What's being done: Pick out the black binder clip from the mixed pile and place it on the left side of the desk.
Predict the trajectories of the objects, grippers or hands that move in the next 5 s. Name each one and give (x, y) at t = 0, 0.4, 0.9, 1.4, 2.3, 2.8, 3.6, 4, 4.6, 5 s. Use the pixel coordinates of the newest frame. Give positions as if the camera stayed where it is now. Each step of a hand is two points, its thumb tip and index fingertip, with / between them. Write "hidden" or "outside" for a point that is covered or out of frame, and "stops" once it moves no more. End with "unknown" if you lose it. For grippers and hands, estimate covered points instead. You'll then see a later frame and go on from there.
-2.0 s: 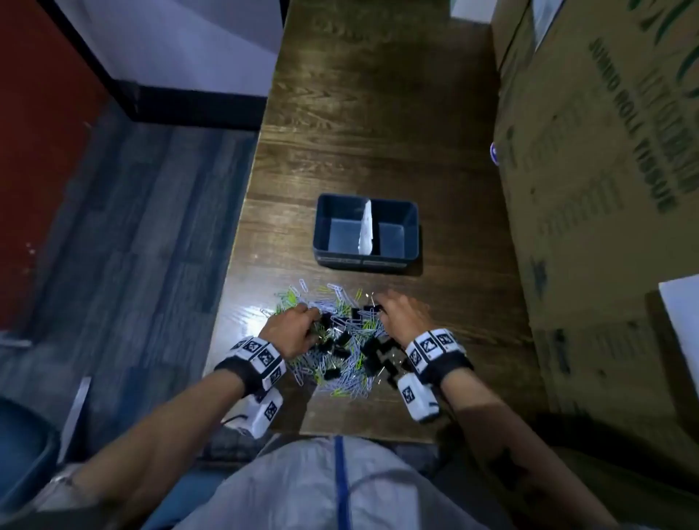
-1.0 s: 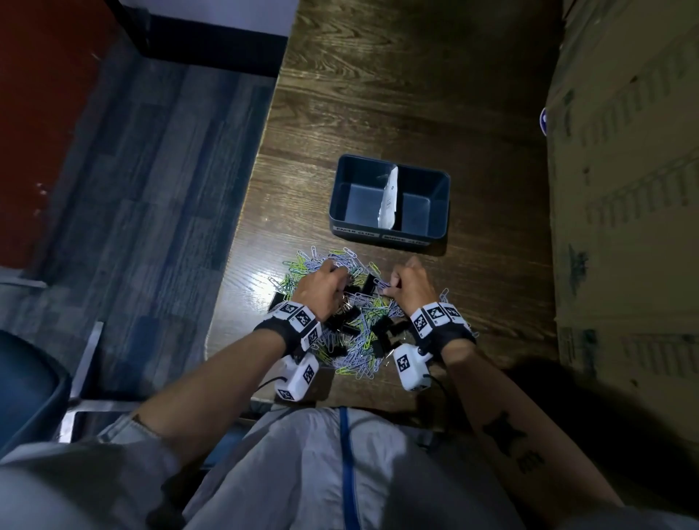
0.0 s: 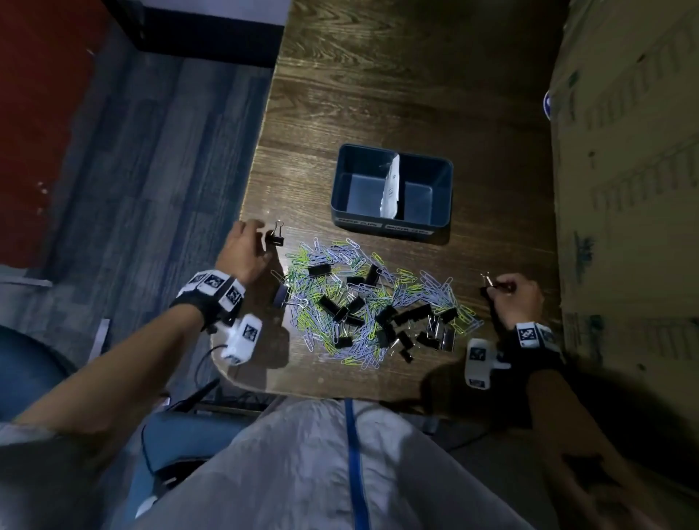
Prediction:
black binder clip: (281, 295) (289, 295) (284, 281) (283, 275) (255, 281) stops
black binder clip: (319, 270) (319, 270) (319, 270) (319, 270) (326, 254) (268, 243) stops
black binder clip: (372, 275) (372, 275) (372, 275) (372, 275) (372, 275) (372, 275) (372, 275) (383, 277) (364, 275) (333, 278)
black binder clip: (448, 316) (448, 316) (436, 323) (436, 332) (508, 321) (507, 324) (504, 330) stops
black binder clip: hidden hidden hidden hidden (434, 307) (434, 307) (430, 306) (422, 301) (437, 299) (415, 282)
left hand: (268, 257)/(264, 232) (299, 312)/(290, 291) (293, 294)/(286, 276) (288, 287)/(278, 267) (324, 265)/(324, 252) (261, 250)/(261, 242) (364, 287)/(361, 255) (368, 291)/(384, 264) (357, 280)/(361, 272) (332, 284)/(337, 276)
right hand: (488, 292)/(494, 284) (445, 340)/(455, 318) (430, 339)/(434, 316) (430, 349)/(431, 327) (494, 323)/(501, 320) (473, 316)/(472, 306) (426, 319)/(428, 299) (417, 317)/(419, 291) (449, 304)/(441, 291) (412, 300)/(420, 283)

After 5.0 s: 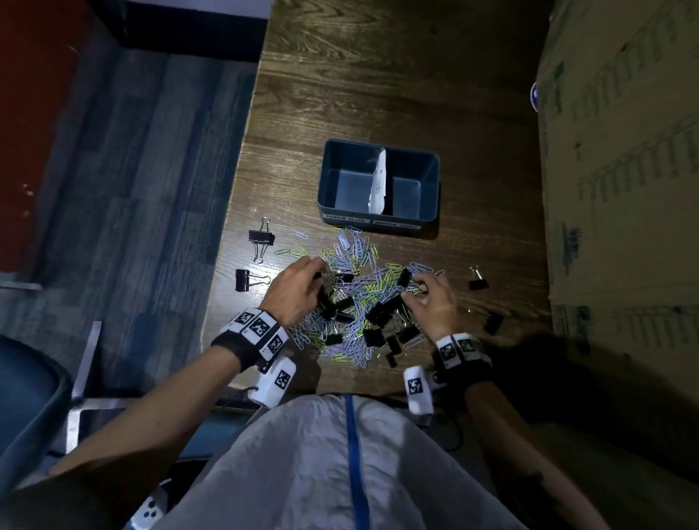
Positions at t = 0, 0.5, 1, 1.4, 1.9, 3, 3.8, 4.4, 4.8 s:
black binder clip: (321, 275) (252, 313) stops
black binder clip: hidden hidden hidden hidden hidden (353, 293) (286, 244) stops
black binder clip: (405, 278) (399, 278) (416, 271) (483, 292) hidden (472, 291) stops
black binder clip: hidden hidden hidden hidden hidden (402, 298) (465, 277) (463, 286) (483, 282)
left hand: (321, 281)/(326, 273) (247, 313)/(253, 305) (324, 276)/(304, 245) (344, 269)/(328, 241) (367, 259)/(352, 232) (351, 322)/(354, 297) (281, 251)/(288, 240) (317, 302)/(318, 280) (329, 314)/(327, 289)
right hand: (402, 296)/(410, 279) (408, 291)/(401, 267) (419, 280)/(418, 274) (484, 295)/(481, 290) (450, 286)/(449, 280) (392, 314)/(399, 293) (465, 283)/(463, 270) (457, 292)/(456, 282) (397, 330)/(395, 304)

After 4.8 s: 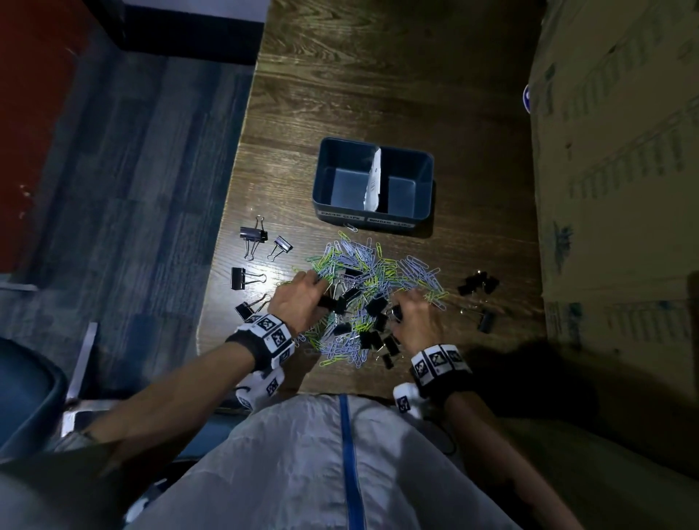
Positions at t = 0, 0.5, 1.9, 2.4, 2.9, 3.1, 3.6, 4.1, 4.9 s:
black binder clip: (327, 302) (313, 286) (262, 260) stops
black binder clip: (351, 294) (351, 294) (348, 296) (302, 275) (299, 272) (266, 246) (258, 241) (250, 248) (250, 248)
black binder clip: (396, 313) (400, 310) hidden (472, 310) stops
black binder clip: hidden hidden (395, 300) (393, 301) (397, 305) (404, 296) (480, 284) (489, 278) (489, 278)
black binder clip: hidden hidden (379, 307) (379, 307) (379, 307) (379, 307) (379, 307) (378, 305) (405, 306)
left hand: (324, 312)/(322, 287) (313, 295)/(303, 286) (340, 307)/(343, 294) (304, 282)/(306, 278) (309, 283)/(311, 276) (271, 252)/(270, 243) (259, 252)/(254, 238) (345, 293)/(356, 277) (338, 300)/(348, 282)
right hand: (393, 328)/(390, 302) (400, 315)/(402, 313) (484, 292)/(484, 284) (387, 315)/(387, 291) (389, 312)/(391, 294) (402, 307)/(400, 294) (475, 291)/(473, 281) (375, 319)/(374, 298) (385, 317)/(393, 303)

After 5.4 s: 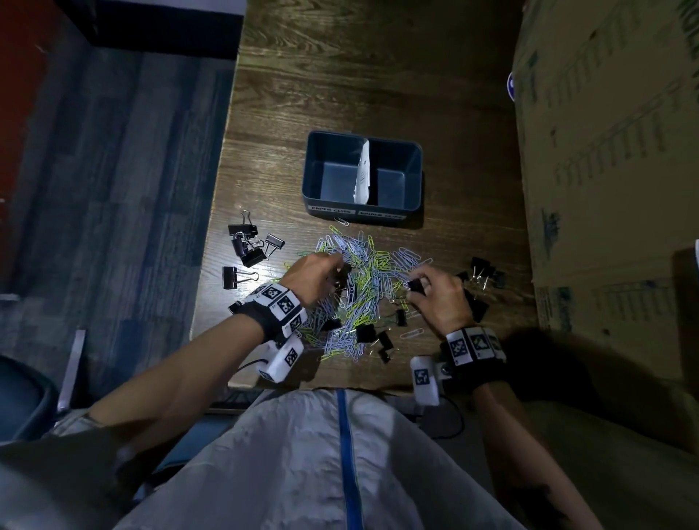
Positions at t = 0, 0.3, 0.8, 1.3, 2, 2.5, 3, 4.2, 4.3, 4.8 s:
black binder clip: (343, 270) (318, 265) (296, 262) (274, 239) (271, 241) (271, 241) hidden hidden hidden hidden
black binder clip: (331, 325) (331, 325) (331, 325) (331, 325) (335, 323) (341, 323) (293, 248) (269, 240) stops
black binder clip: (416, 286) (445, 272) (484, 272) (485, 269) (485, 269) hidden hidden hidden hidden hidden
black binder clip: (401, 317) (401, 317) (401, 317) (403, 318) (408, 310) (475, 269) (483, 270) hidden hidden hidden
black binder clip: (386, 340) (386, 340) (386, 340) (386, 340) (386, 340) (386, 340) (386, 340) (384, 325) (387, 321) (407, 304)
left hand: (332, 289)/(343, 272) (319, 278)/(329, 262) (302, 269)/(309, 263) (265, 239)/(265, 232) (335, 327)/(335, 304) (341, 330)/(343, 311) (299, 258)/(297, 247) (336, 302)/(348, 292) (331, 299)/(340, 296) (340, 307)/(347, 278)
right hand: (408, 295)/(408, 277) (436, 281)/(438, 267) (479, 280)/(483, 271) (395, 330)/(393, 304) (404, 315)/(405, 310) (473, 278)/(477, 273) (416, 310)/(424, 301) (380, 331)/(381, 321) (382, 329)/(383, 316) (399, 310)/(395, 297)

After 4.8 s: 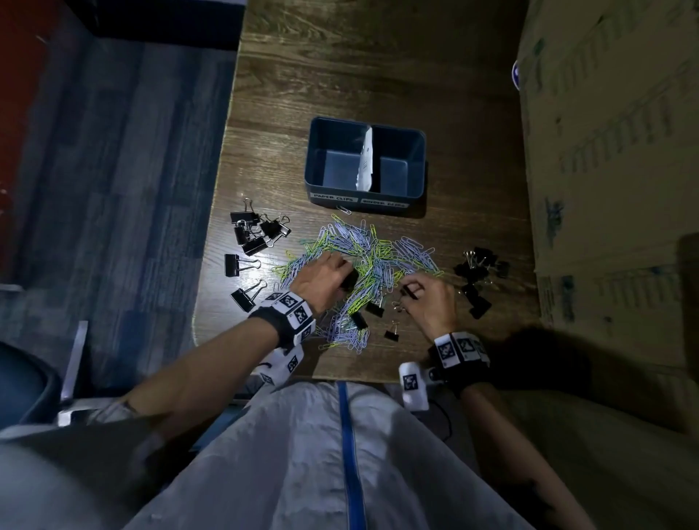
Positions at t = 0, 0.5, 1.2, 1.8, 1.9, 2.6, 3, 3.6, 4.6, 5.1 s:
black binder clip: (349, 280) (343, 259) (284, 227) stops
black binder clip: (358, 320) (358, 320) (358, 320) (366, 322) (369, 321) (268, 232) (255, 223) (261, 231) stops
black binder clip: (408, 292) (478, 264) (480, 272) hidden hidden hidden hidden hidden hidden hidden
small black binder clip: (391, 335) (391, 335) (399, 328) (423, 300) (447, 281) hidden hidden hidden hidden hidden
black binder clip: (375, 309) (375, 309) (375, 309) (375, 309) (375, 309) (378, 301) (376, 305) (457, 270) (458, 271) hidden
pile of colored paper clips: (362, 275) (362, 275) (362, 275) (362, 275) (362, 275) (362, 275) (362, 275) (362, 275) (341, 269) (346, 264)
left hand: (341, 295)/(349, 266) (344, 267)/(341, 248) (278, 242)/(281, 222) (360, 322)/(367, 318) (359, 325)/(367, 314) (276, 238)/(270, 227) (261, 233)/(250, 221) (293, 295)/(297, 276) (305, 301)/(310, 278) (313, 296)/(328, 272)
right hand: (400, 298)/(397, 285) (473, 268)/(480, 262) (389, 335)/(389, 322) (412, 308)/(414, 302) (435, 289)/(439, 284) (370, 312)/(370, 292) (372, 316)/(365, 295) (450, 280)/(454, 265) (376, 299)/(379, 273) (342, 342)/(341, 325)

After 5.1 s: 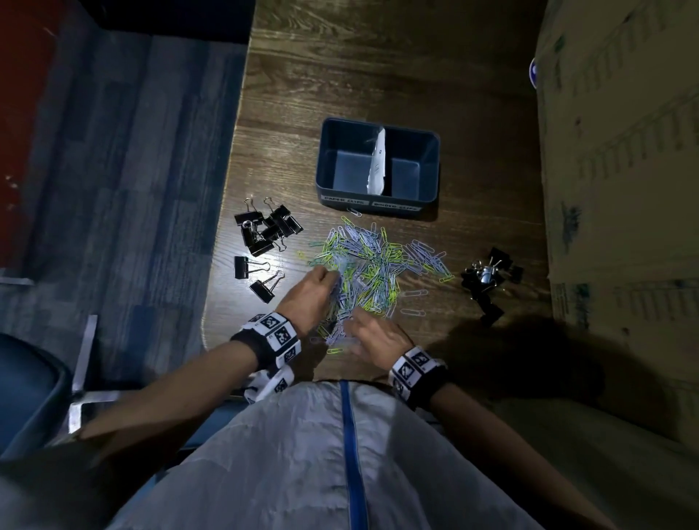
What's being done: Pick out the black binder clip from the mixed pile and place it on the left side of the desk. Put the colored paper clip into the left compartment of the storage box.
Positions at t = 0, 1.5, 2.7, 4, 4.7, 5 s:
pile of colored paper clips: (363, 279) (373, 279) (374, 286) stops
left hand: (322, 300)/(338, 275) (377, 255)/(364, 223) (354, 275)/(338, 242) (376, 277)/(365, 235) (358, 304)/(357, 247) (343, 312)/(360, 254)
right hand: (351, 345)/(350, 328) (379, 274)/(398, 250) (380, 257)/(394, 229) (397, 276)/(415, 250) (413, 280)/(430, 269) (397, 284)/(409, 270)

